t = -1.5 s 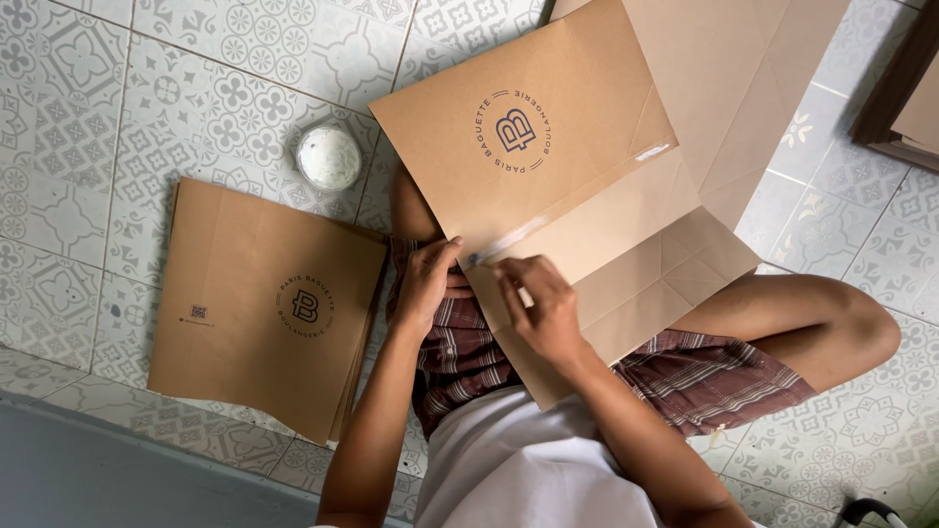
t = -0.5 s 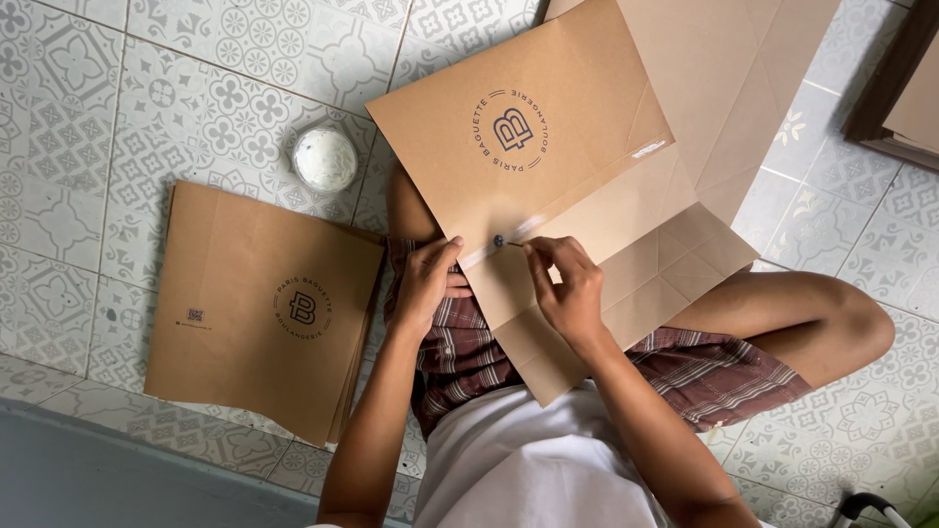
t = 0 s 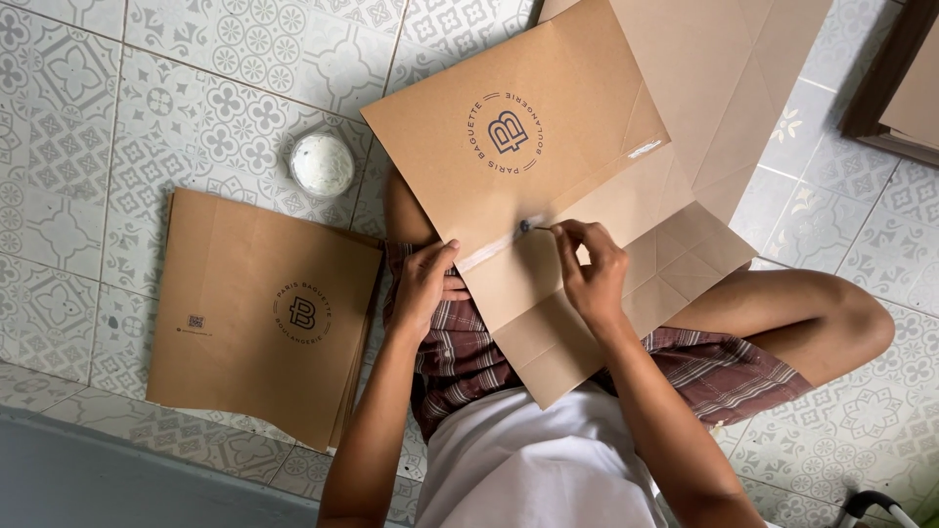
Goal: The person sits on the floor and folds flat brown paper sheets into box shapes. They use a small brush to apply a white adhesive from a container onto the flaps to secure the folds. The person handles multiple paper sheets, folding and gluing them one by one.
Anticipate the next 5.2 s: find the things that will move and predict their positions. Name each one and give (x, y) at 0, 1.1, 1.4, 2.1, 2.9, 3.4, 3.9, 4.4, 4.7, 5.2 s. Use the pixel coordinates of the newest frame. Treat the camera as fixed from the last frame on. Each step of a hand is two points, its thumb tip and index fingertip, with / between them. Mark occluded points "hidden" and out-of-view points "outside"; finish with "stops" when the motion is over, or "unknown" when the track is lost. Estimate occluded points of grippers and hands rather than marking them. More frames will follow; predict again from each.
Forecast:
brown paper bag sheet with logo and open flap: (556, 192) (556, 196) (555, 194) (554, 193) (553, 193) (569, 182) (586, 186) stops
small blue-tipped glue brush: (540, 227) (503, 253) (543, 221) (560, 208) (569, 204) (472, 170) (309, 171) (300, 158) (299, 162) (360, 164)
left hand: (458, 240)/(457, 241) (455, 242)/(452, 241) (455, 241)/(452, 239) (454, 240)/(453, 237) (455, 243)/(451, 239) (488, 229)/(487, 221) (355, 185)/(258, 170) (358, 187)/(276, 159) (352, 186)/(268, 164) (359, 194)/(283, 171)
right hand: (558, 228)/(555, 227) (509, 258)/(505, 256) (554, 228)/(553, 223) (575, 202)/(576, 205) (580, 197)/(581, 203) (495, 173)/(495, 169) (313, 162)/(309, 160) (309, 153)/(302, 153) (313, 157)/(309, 155) (391, 147)/(383, 152)

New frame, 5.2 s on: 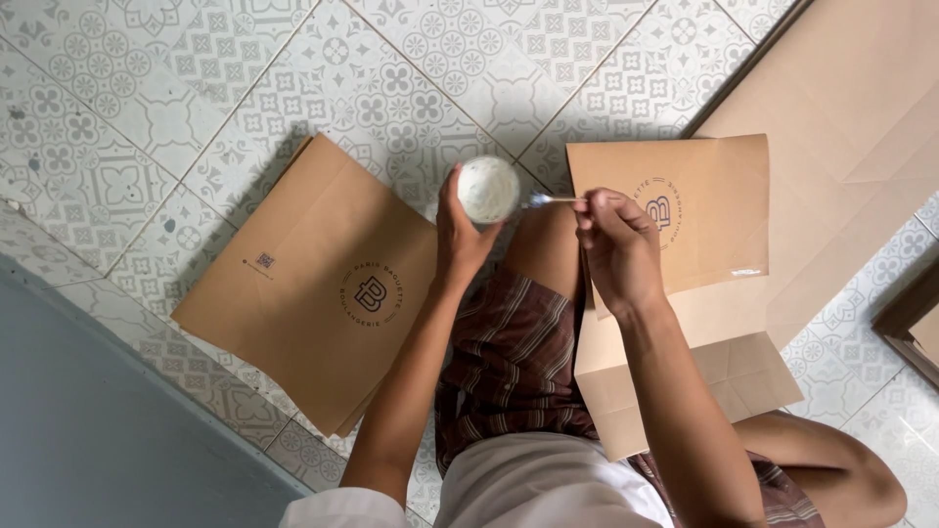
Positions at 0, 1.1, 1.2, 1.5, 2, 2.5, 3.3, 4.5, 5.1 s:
brown paper bag sheet with logo and open flap: (681, 286) (681, 286) (681, 286) (681, 286) (681, 286) (681, 286) (681, 286) (621, 298) (611, 296)
small blue-tipped glue brush: (559, 199) (614, 284) (621, 281) (622, 284) (588, 285) (650, 273) (737, 323) (701, 329) (657, 320)
plastic cup of white glue: (487, 189) (591, 293) (595, 294) (597, 297) (579, 282) (468, 198) stops
left hand: (502, 214)/(457, 168) (610, 321)/(570, 305) (612, 322)/(574, 305) (612, 322)/(574, 309) (594, 308)/(552, 289) (502, 215)/(429, 178) (568, 285)/(564, 295) (539, 283)/(530, 268) (522, 282)/(522, 282)
right hand: (597, 198)/(588, 199) (631, 292)/(633, 295) (641, 289)/(641, 292) (644, 291)/(646, 292) (609, 289)/(609, 293) (690, 275)/(679, 275) (768, 344)/(761, 337) (715, 344)/(716, 338) (670, 333)/(671, 329)

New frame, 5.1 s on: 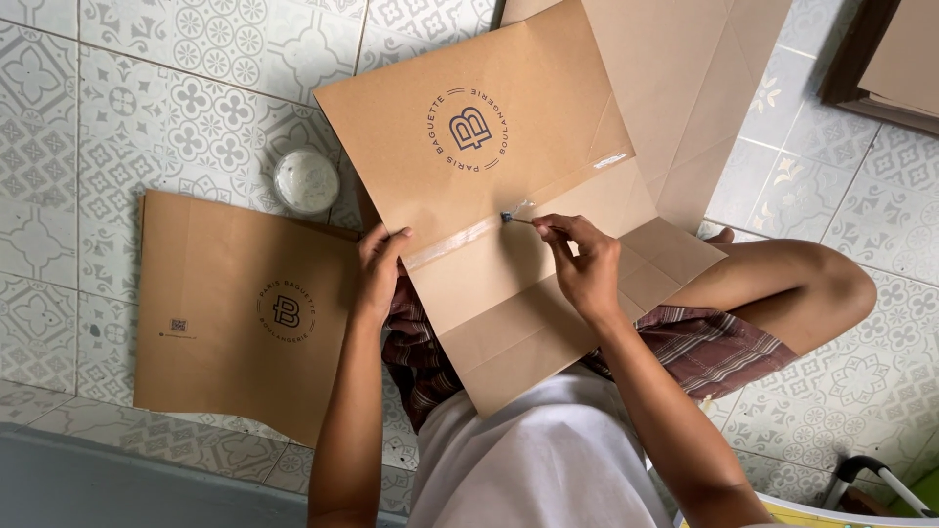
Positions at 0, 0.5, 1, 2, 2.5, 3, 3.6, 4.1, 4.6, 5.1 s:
brown paper bag sheet with logo and open flap: (516, 205) (517, 204) (516, 201) (517, 203) (519, 202) (510, 210) (432, 250) stops
small blue-tipped glue brush: (521, 220) (517, 214) (550, 195) (524, 206) (560, 189) (559, 193) (528, 233) (462, 253) (487, 229) (504, 222)
left hand: (405, 237)/(407, 237) (407, 241)/(411, 243) (408, 241)/(411, 242) (409, 243)/(411, 242) (411, 246)/(413, 238) (405, 243)/(401, 226) (305, 301)/(294, 279) (319, 292)/(324, 286) (321, 296)/(326, 289) (321, 287)/(325, 277)
right hand: (541, 227)/(537, 223) (540, 226)/(534, 218) (576, 203)/(565, 196) (542, 205)/(535, 205) (587, 193)/(574, 187) (586, 192)/(578, 190) (550, 240)/(543, 237) (484, 259)/(473, 266) (517, 237)/(500, 244) (534, 227)/(513, 230)

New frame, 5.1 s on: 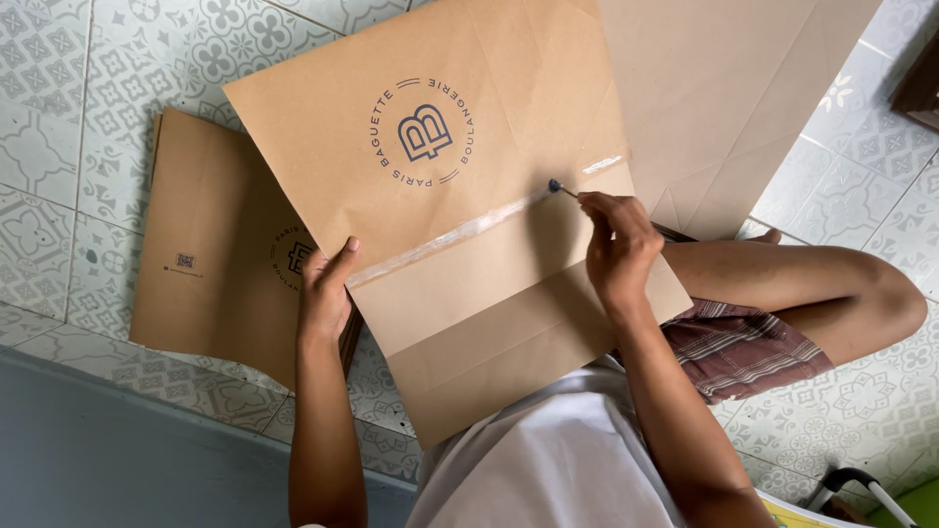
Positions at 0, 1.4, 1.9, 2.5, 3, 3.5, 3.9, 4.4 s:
brown paper bag sheet with logo and open flap: (477, 213) (444, 224) (425, 231) (429, 230) (426, 234) stops
small blue-tipped glue brush: (568, 192) (616, 184) (551, 211) (592, 191) (562, 208) (579, 198) (618, 195) (612, 195)
left hand: (355, 239)/(359, 229) (315, 258)/(315, 245) (294, 277)/(291, 263) (297, 277)/(293, 262) (292, 278)/(288, 263) (290, 279)/(285, 263) stops
right hand: (599, 201)/(578, 202) (647, 195)/(638, 192) (581, 213)/(565, 220) (614, 203)/(596, 204) (576, 218)/(574, 213) (604, 203)/(600, 200) (640, 203)/(637, 200) (634, 203)/(630, 199)

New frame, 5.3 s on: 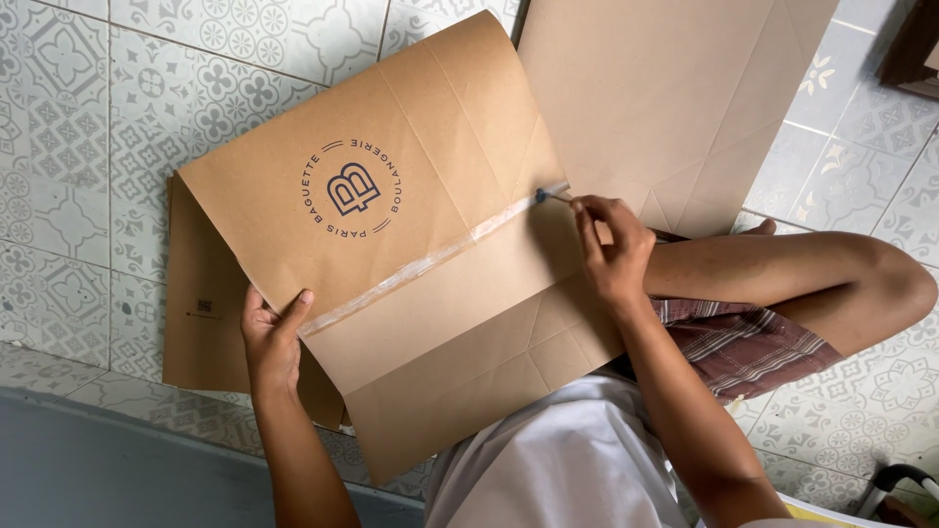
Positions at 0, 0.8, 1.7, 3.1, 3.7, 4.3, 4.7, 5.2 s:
brown paper bag sheet with logo and open flap: (414, 251) (413, 250) (412, 249) (464, 218) (462, 217) (462, 213) (461, 217) (443, 226)
small blue-tipped glue brush: (558, 198) (572, 180) (546, 201) (557, 174) (505, 218) (554, 181) (538, 189) (552, 179)
left hand: (308, 290)/(271, 260) (310, 290)/(273, 261) (308, 289)/(273, 260) (369, 268)/(340, 241) (363, 270)/(336, 245) (361, 268)/(333, 241) (355, 269)/(330, 244) (336, 269)/(308, 242)
right hand: (581, 203)/(578, 199) (591, 190)/(586, 185) (571, 208)/(566, 201) (585, 180)/(581, 178) (521, 222)/(521, 219) (568, 194)/(565, 191) (555, 192)/(555, 192) (570, 179)/(567, 179)

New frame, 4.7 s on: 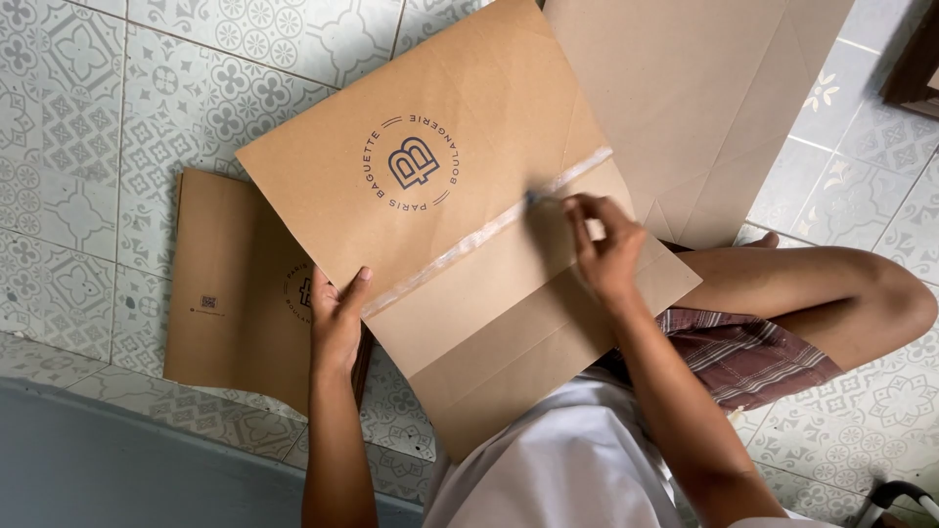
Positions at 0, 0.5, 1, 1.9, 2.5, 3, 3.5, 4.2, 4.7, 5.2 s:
brown paper bag sheet with logo and open flap: (471, 224) (453, 233) (451, 234) (447, 235) (494, 199) (522, 185) stops
small blue-tipped glue brush: (549, 199) (563, 190) (579, 187) (645, 161) (541, 211) (488, 252) (482, 257) (503, 231) (490, 248) (463, 279)
left hand: (366, 272)/(341, 246) (347, 271)/(320, 244) (344, 272)/(320, 247) (341, 272)/(315, 244) (410, 246)/(378, 222) (438, 244)/(429, 231) (434, 245)/(430, 234) (436, 249)/(435, 238) (430, 252)/(434, 252) (432, 251)/(438, 249)
right hand: (566, 203)/(566, 203) (581, 190)/(578, 190) (597, 191)/(593, 188) (680, 164)/(671, 167) (566, 213)/(566, 214) (503, 257)/(503, 252) (503, 258)/(500, 254) (517, 242)/(514, 237) (503, 258)/(499, 254) (482, 281)/(478, 277)

